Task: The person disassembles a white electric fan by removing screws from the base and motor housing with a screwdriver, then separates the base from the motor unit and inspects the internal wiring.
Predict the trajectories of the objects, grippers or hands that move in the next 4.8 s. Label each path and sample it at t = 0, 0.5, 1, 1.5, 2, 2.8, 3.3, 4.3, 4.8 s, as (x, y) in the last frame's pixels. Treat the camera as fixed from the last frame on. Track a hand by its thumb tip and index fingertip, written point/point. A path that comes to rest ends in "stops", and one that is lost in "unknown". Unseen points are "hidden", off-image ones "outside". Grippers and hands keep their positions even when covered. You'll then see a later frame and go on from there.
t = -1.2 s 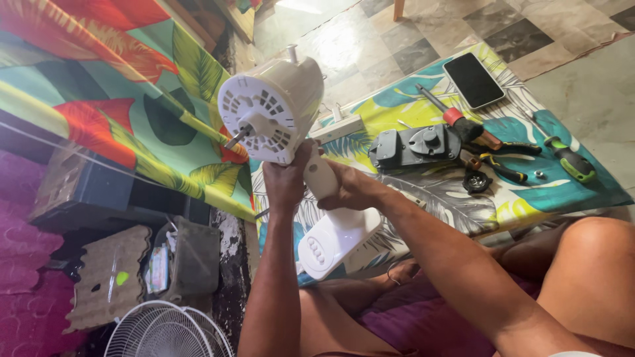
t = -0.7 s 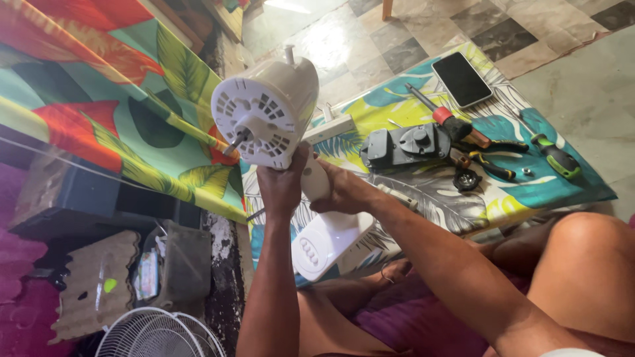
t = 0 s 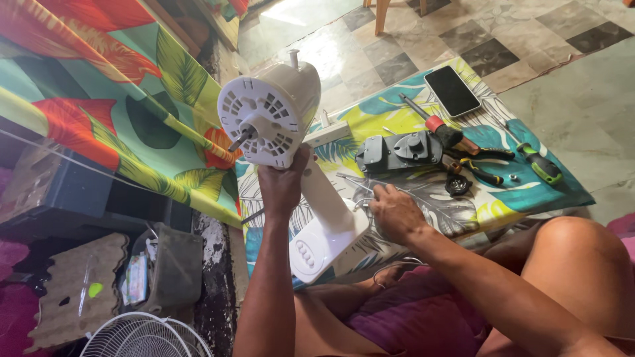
small metal screw: hidden (348, 181) (314, 172) (307, 177) (309, 172) (313, 174) (313, 174) hidden hidden
screwdriver with gray and black handle: (365, 186) (365, 186) (365, 186) (365, 186) (365, 186) (365, 186) (373, 203) (320, 260) (316, 246)
right hand: (376, 210)/(378, 211) (356, 188)/(357, 185) (323, 179)/(322, 174) (311, 184)/(313, 173) (319, 179)/(317, 172) (412, 148)/(414, 142) (390, 208)/(388, 187) (381, 229)/(374, 205) (377, 240)/(368, 206)

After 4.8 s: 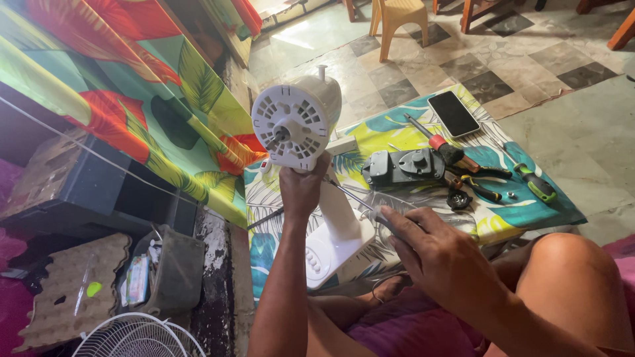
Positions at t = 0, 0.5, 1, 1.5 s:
screwdriver with gray and black handle: (378, 213) (385, 213) (389, 211) (392, 217)
right hand: (391, 243)/(384, 210) (398, 220)/(400, 207) (398, 232)/(400, 209) (396, 231)/(399, 211)

